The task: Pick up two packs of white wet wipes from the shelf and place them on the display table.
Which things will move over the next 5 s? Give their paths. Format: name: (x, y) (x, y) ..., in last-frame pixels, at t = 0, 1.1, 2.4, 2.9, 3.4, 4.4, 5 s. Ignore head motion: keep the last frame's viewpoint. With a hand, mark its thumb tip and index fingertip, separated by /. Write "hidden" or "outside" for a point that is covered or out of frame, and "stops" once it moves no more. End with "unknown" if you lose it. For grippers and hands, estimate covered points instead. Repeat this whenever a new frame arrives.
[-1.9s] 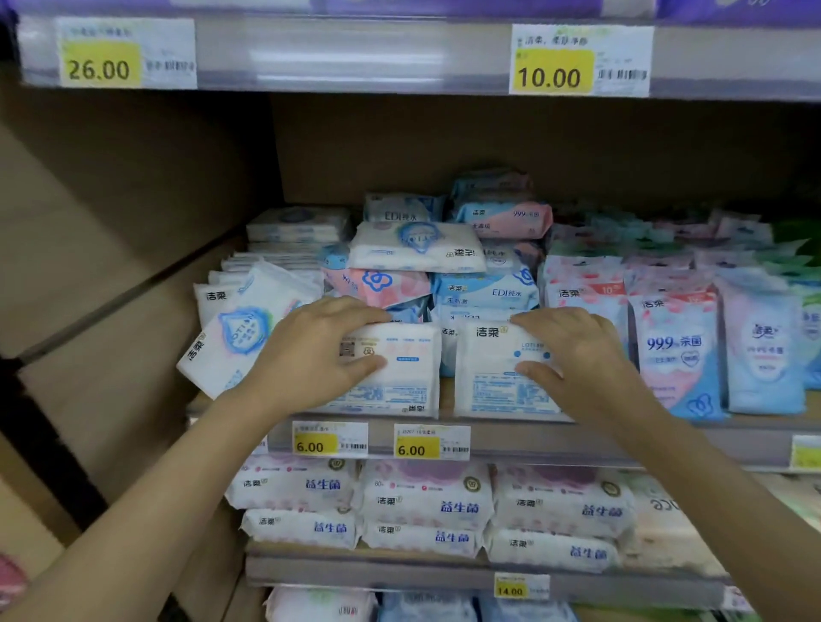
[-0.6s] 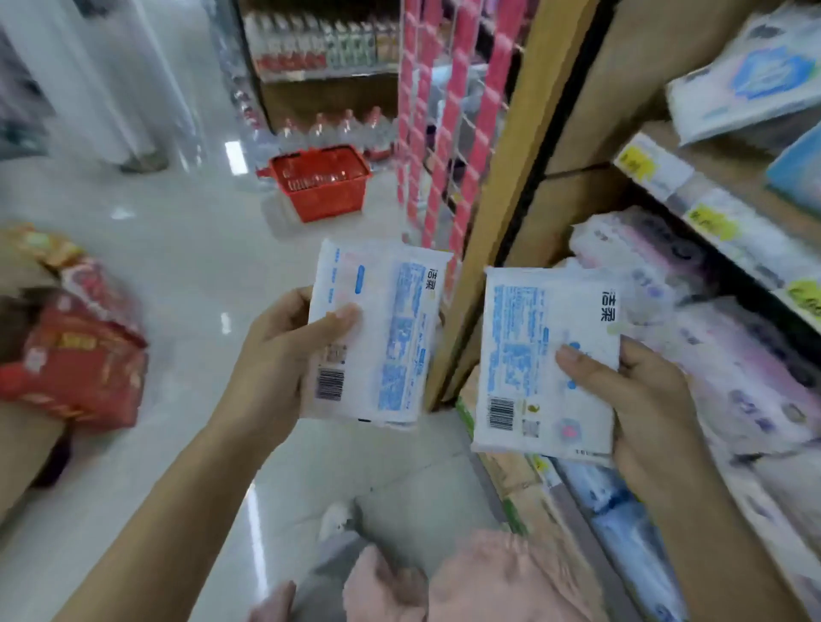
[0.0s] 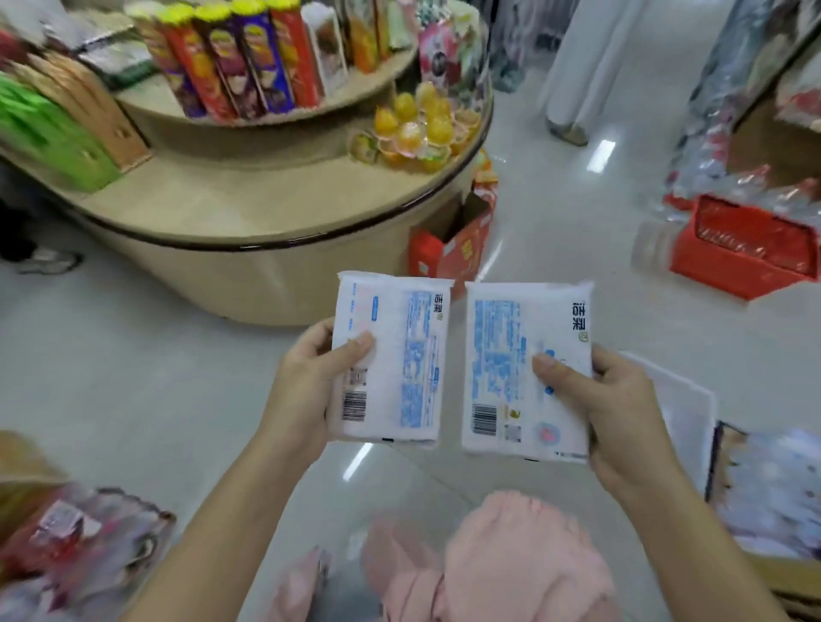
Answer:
white wet wipes pack: (390, 359) (237, 179) (270, 204) (272, 208) (268, 213) hidden hidden
white wet wipes pack: (529, 371) (295, 140) (316, 163) (301, 175) (312, 191) (280, 174) (286, 180)
left hand: (372, 339)/(370, 328) (217, 154)/(220, 162) (285, 209)/(278, 198) (258, 204)/(246, 196) (252, 209)/(244, 204) (244, 180)/(243, 179) (266, 190)/(267, 182)
right hand: (539, 365)/(536, 347) (290, 127)/(295, 130) (317, 162)/(322, 160) (304, 193)/(309, 183) (322, 189)/(330, 184) (292, 175)/(294, 171) (307, 196)/(312, 204)

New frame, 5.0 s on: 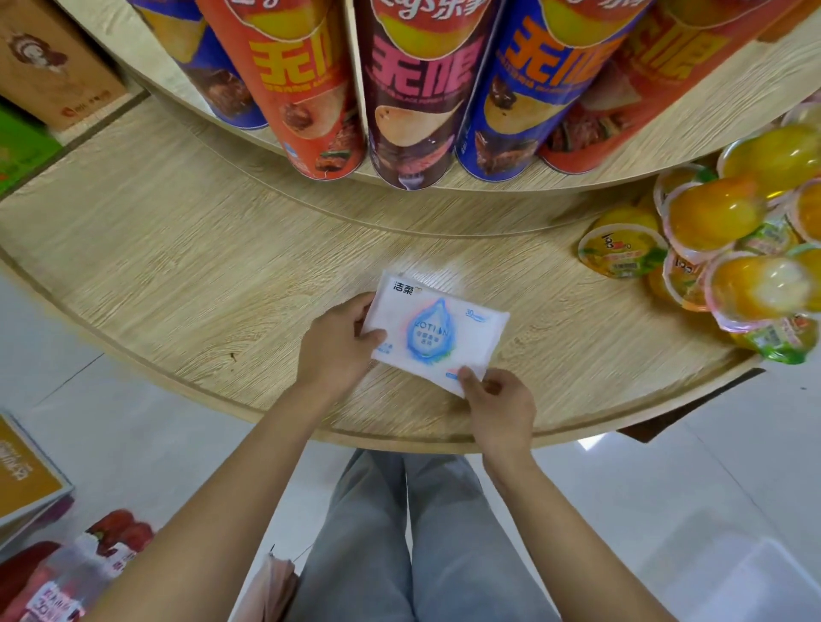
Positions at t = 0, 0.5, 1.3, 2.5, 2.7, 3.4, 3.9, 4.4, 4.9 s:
white wet wipes pack: (434, 333) (476, 271) (483, 277) stops
left hand: (381, 330)/(384, 294) (437, 284)/(419, 267) (461, 468)/(476, 468) outside outside unknown
right hand: (465, 366)/(470, 380) (526, 292)/(531, 276) (613, 547)/(602, 528) outside outside unknown

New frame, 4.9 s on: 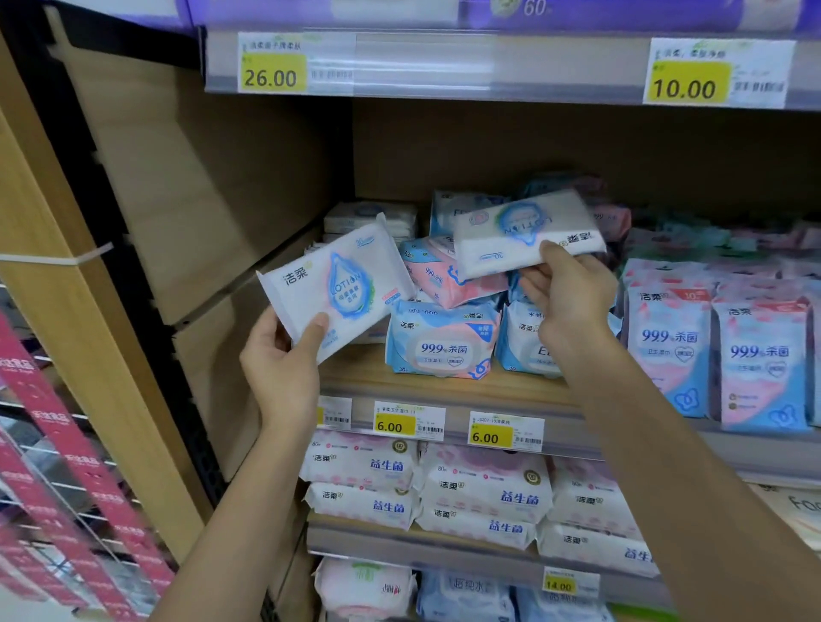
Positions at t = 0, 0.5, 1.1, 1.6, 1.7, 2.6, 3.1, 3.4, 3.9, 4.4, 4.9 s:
white wet wipes pack: (339, 287) (393, 290) (443, 346) (434, 345) (432, 346) outside hidden hidden hidden hidden hidden
white wet wipes pack: (527, 232) (552, 285) (517, 356) (520, 358) (516, 360) outside hidden hidden hidden hidden hidden
left hand: (320, 314)/(296, 291) (353, 308)/(349, 279) (481, 371)/(413, 327) (471, 369)/(412, 329) (461, 362)/(415, 331) outside unknown
right hand: (546, 244)/(547, 246) (567, 249)/(569, 230) (518, 328)/(511, 312) (545, 377)/(586, 341) (541, 381)/(573, 354) outside unknown

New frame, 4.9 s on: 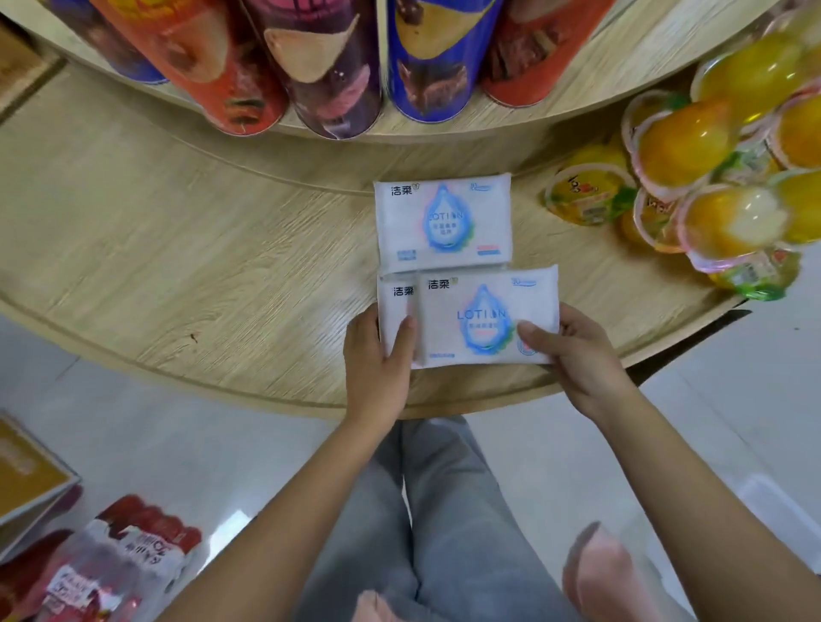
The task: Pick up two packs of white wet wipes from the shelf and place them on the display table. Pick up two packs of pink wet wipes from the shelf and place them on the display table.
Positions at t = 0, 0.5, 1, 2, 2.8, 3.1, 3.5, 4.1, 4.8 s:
white wet wipes pack: (489, 317) (450, 323) (446, 318) (457, 281) stops
left hand: (410, 317)/(406, 313) (423, 333)/(393, 301) (396, 323)/(380, 303) outside outside outside outside unknown
right hand: (519, 328)/(515, 307) (487, 335)/(502, 312) (507, 322)/(516, 312) outside outside outside outside unknown

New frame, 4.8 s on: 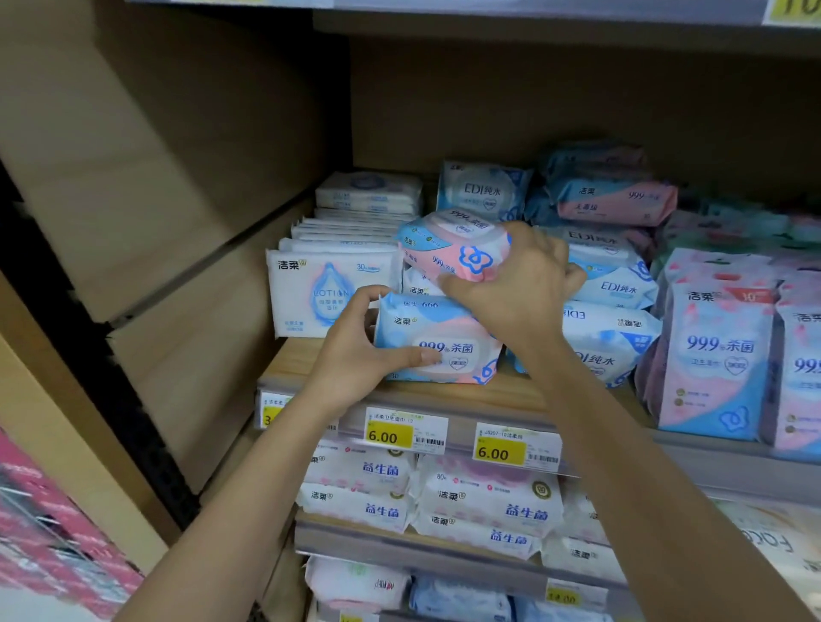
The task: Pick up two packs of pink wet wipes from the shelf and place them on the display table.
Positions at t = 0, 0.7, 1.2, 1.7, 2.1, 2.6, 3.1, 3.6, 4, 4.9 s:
pink and blue wet wipes pack: (439, 340) (420, 341) (419, 346) (382, 354) outside hidden hidden hidden hidden hidden
pink and blue wet wipes pack: (455, 246) (582, 325) (569, 364) (584, 377) (476, 564) hidden hidden hidden hidden hidden
left hand: (436, 357)/(401, 299) (414, 354)/(394, 299) (410, 368)/(395, 312) (367, 400)/(349, 337) outside unknown
right hand: (441, 275)/(495, 236) (566, 396)/(625, 311) (560, 403)/(637, 307) (589, 433)/(599, 355) outside/(460, 531) unknown

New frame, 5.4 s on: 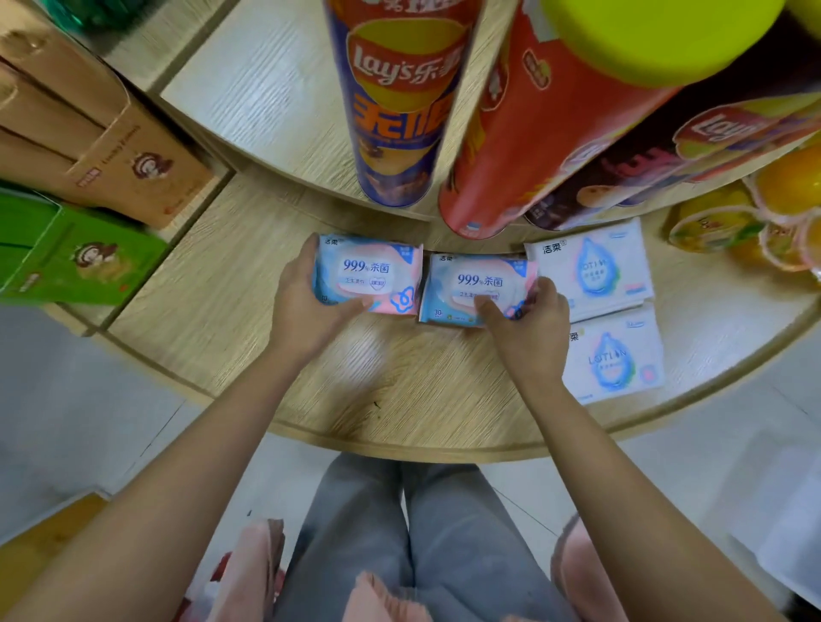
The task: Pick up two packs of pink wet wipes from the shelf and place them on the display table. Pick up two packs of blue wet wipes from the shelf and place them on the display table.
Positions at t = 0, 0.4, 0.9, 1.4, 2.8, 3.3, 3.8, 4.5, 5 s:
left hand: (377, 297)/(330, 245) (376, 301)/(335, 245) (377, 310)/(374, 288) (565, 544)/(569, 537) outside unknown
right hand: (478, 298)/(520, 298) (486, 289)/(520, 275) (524, 324)/(535, 308) outside outside unknown

